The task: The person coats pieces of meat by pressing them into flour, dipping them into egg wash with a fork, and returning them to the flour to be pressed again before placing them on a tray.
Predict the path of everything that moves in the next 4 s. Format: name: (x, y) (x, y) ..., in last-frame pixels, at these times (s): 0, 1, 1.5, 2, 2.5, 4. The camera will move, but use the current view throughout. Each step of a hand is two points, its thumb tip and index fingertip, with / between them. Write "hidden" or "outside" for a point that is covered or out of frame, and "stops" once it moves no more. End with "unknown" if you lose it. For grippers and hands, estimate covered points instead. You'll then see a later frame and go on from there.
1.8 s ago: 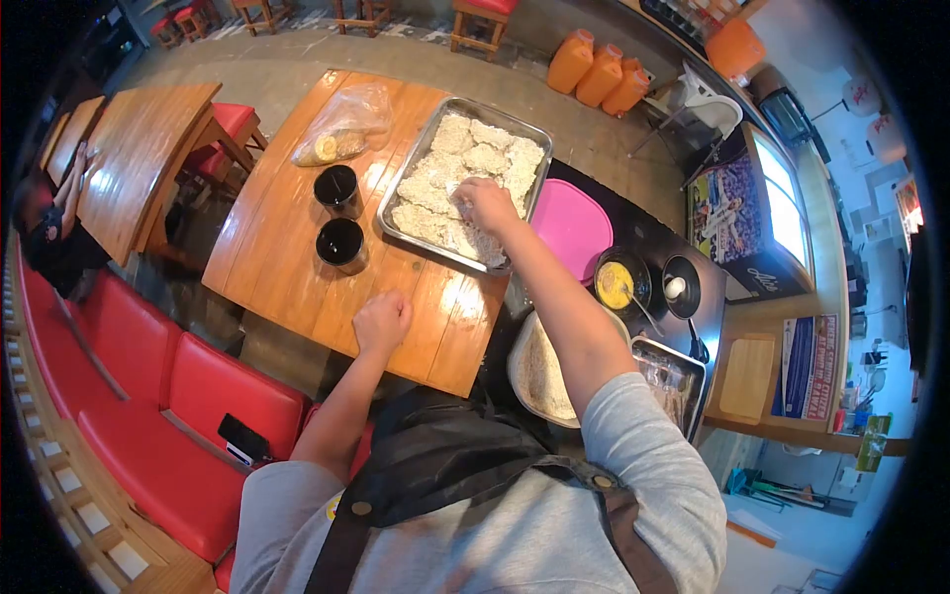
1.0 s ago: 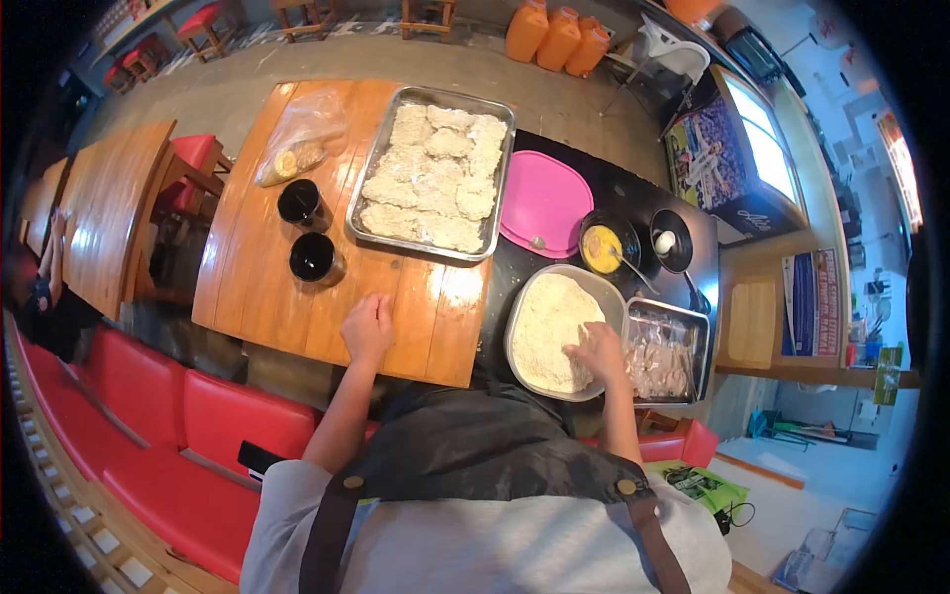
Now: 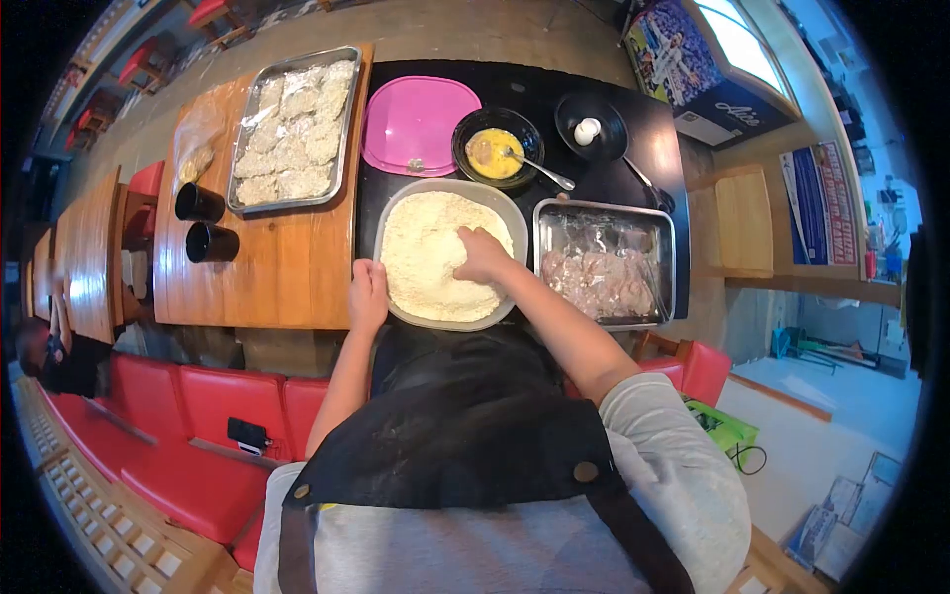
right hand: (456, 274)/(463, 232) (439, 246)/(431, 225) (460, 313)/(462, 237) (440, 252)/(430, 222) (463, 282)/(460, 249) (434, 248)/(432, 245)

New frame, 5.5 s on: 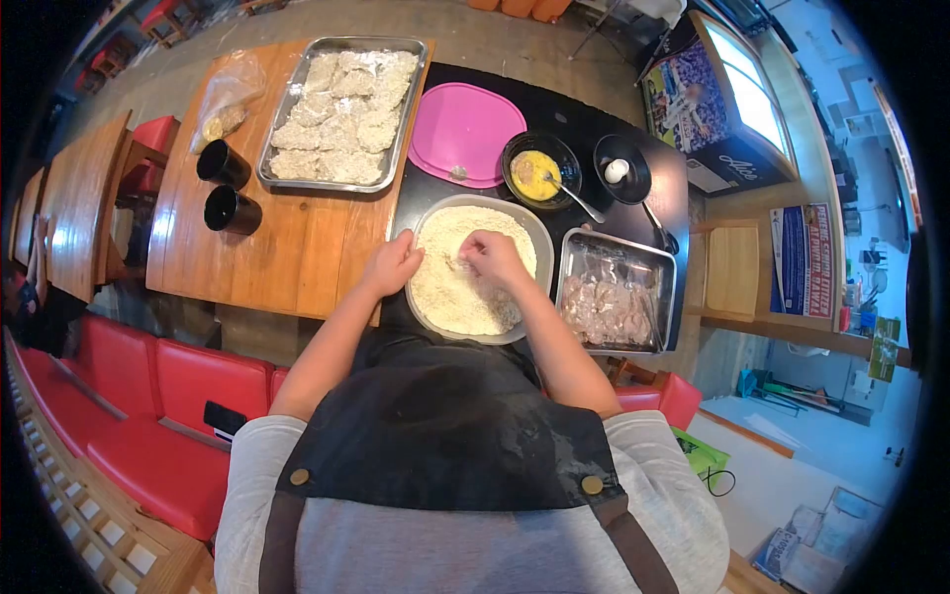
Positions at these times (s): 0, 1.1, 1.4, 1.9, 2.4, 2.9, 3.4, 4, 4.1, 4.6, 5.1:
right hand: (465, 251)/(463, 248) (476, 266)/(482, 241) (486, 267)/(507, 234) (462, 234)/(460, 231) (468, 246)/(467, 244) (507, 233)/(512, 233) (466, 233)/(465, 235) (460, 239)/(463, 241) (464, 236)/(465, 238) (487, 233)/(504, 228) (484, 250)/(496, 234)

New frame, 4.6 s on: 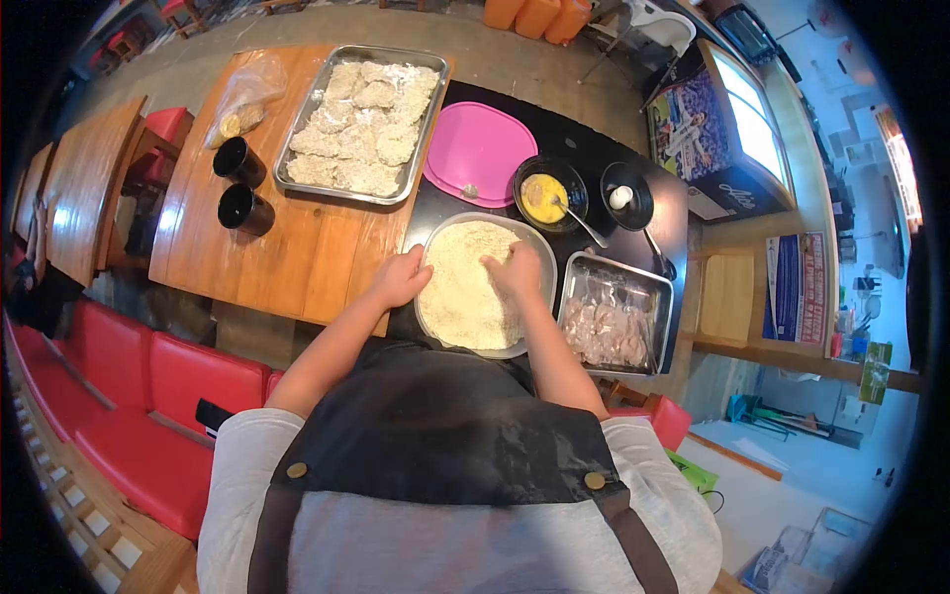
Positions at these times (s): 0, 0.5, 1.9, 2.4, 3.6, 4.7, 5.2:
breaded meat piece: hidden (487, 266) hidden hidden (469, 282) stops
right hand: (496, 253)/(512, 248) (493, 269)/(505, 253) (481, 258)/(483, 258) (450, 287)/(450, 289) (493, 315)/(509, 268) (463, 276)/(465, 277) (505, 254)/(510, 255)

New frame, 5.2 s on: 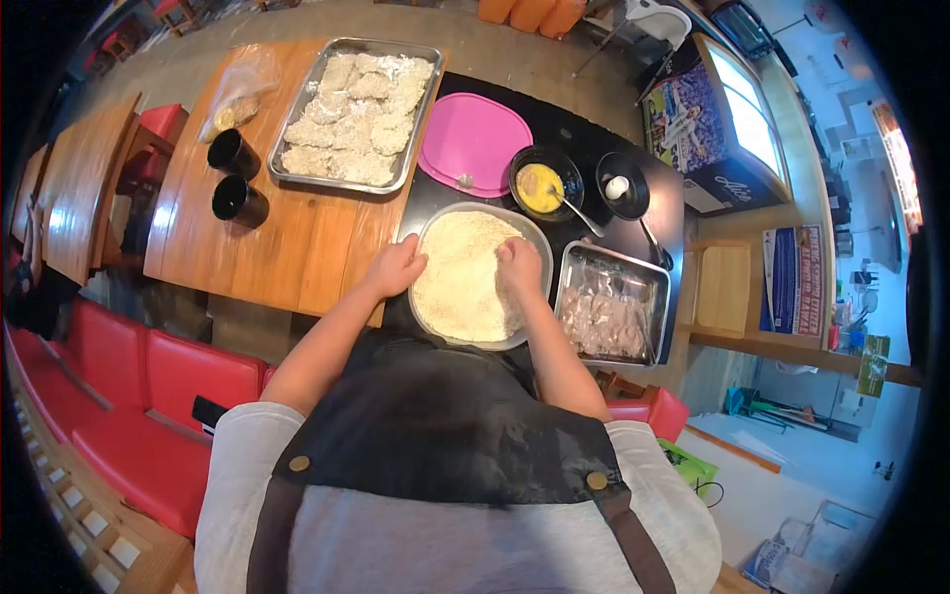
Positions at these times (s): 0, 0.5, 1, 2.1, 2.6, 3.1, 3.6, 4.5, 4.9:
right hand: (501, 243)/(506, 244) (476, 251)/(473, 250) (449, 280)/(446, 279) (479, 302)/(497, 252) (454, 264)/(450, 259) (457, 279)/(456, 276) (492, 240)/(481, 241) (463, 274)/(482, 263) (474, 272)/(478, 250)

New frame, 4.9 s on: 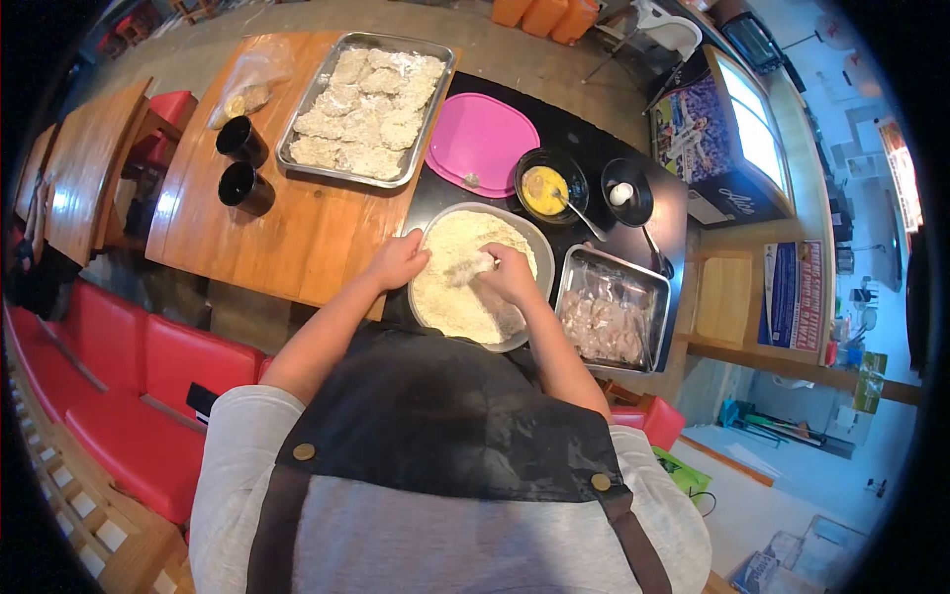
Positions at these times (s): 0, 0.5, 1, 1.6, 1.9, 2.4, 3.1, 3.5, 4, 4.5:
breaded meat piece: (471, 269) (496, 258) (498, 232) (358, 90) (383, 88) stops
left hand: (428, 250)/(415, 244) (429, 250)/(415, 244) (428, 252)/(415, 243) (426, 253)/(411, 247) (425, 255)/(414, 248) (426, 257)/(410, 246) (428, 241)/(421, 247) (419, 236)/(412, 248) (378, 225)/(380, 226) (390, 229)/(383, 230)
right hand: (476, 270)/(481, 248) (495, 257)/(501, 248) (497, 233)/(497, 225) (353, 74)/(359, 65) (387, 71)/(392, 65) (386, 101)/(381, 83) (483, 267)/(479, 264) (645, 339)/(653, 342) (661, 361)/(664, 357) (667, 348)/(664, 351)

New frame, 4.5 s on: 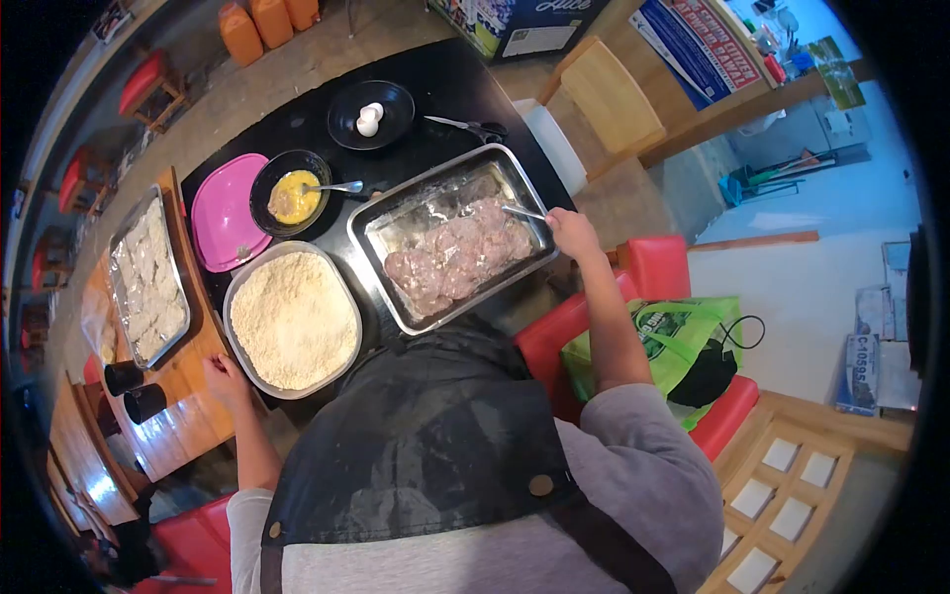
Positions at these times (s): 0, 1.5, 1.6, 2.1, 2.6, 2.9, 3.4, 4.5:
metal fork: (331, 187) (331, 187) (331, 187) (331, 187) (321, 182) (292, 177) (292, 179) (323, 190)
left hand: (219, 349)/(219, 352) (218, 355)/(216, 358) (220, 352)/(218, 355) (220, 352)/(218, 357) (215, 355)/(214, 358) (246, 364)/(252, 372) (238, 375)/(244, 379) (243, 370)/(240, 369)
right hand: (549, 212)/(553, 217) (529, 225)/(538, 224) (535, 221)/(543, 221) (535, 220)/(542, 219) (328, 169)/(329, 169) (300, 163)/(302, 159) (302, 162)/(304, 161) (311, 350)/(286, 343)

